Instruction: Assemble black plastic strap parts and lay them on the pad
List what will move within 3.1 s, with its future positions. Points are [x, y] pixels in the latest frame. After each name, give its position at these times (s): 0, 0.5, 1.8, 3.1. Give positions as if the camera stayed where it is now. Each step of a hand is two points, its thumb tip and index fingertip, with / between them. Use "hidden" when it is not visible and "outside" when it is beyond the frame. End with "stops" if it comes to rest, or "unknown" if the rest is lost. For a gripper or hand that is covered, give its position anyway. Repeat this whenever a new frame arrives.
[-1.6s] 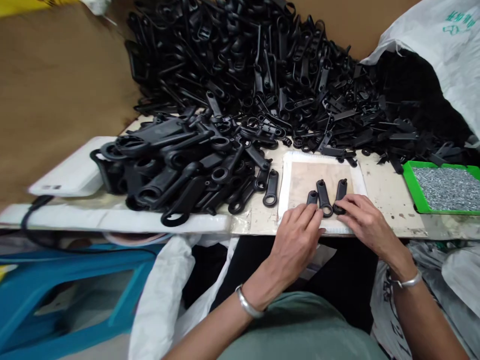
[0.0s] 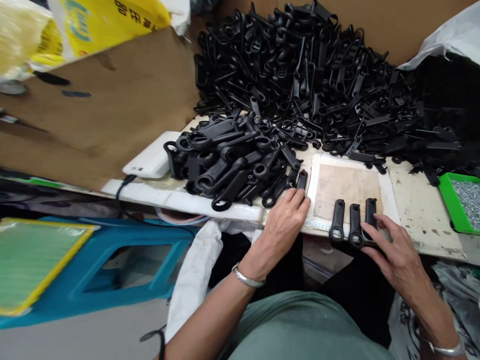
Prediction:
black plastic strap with ring end: [337, 221] [337, 221] [337, 221] [346, 213]
black plastic strap with ring end: [355, 225] [355, 225] [355, 225] [357, 212]
black plastic strap with ring end: [301, 185] [322, 210] [333, 214] [333, 214]
black plastic strap with ring end: [292, 175] [292, 175] [394, 227] [379, 215]
left hand: [300, 207]/[308, 205] [323, 240]/[334, 232] [392, 270]/[410, 261] [366, 241]/[366, 223]
right hand: [369, 244]/[362, 225] [387, 248]/[386, 228] [401, 238]/[397, 221] [372, 238]/[367, 226]

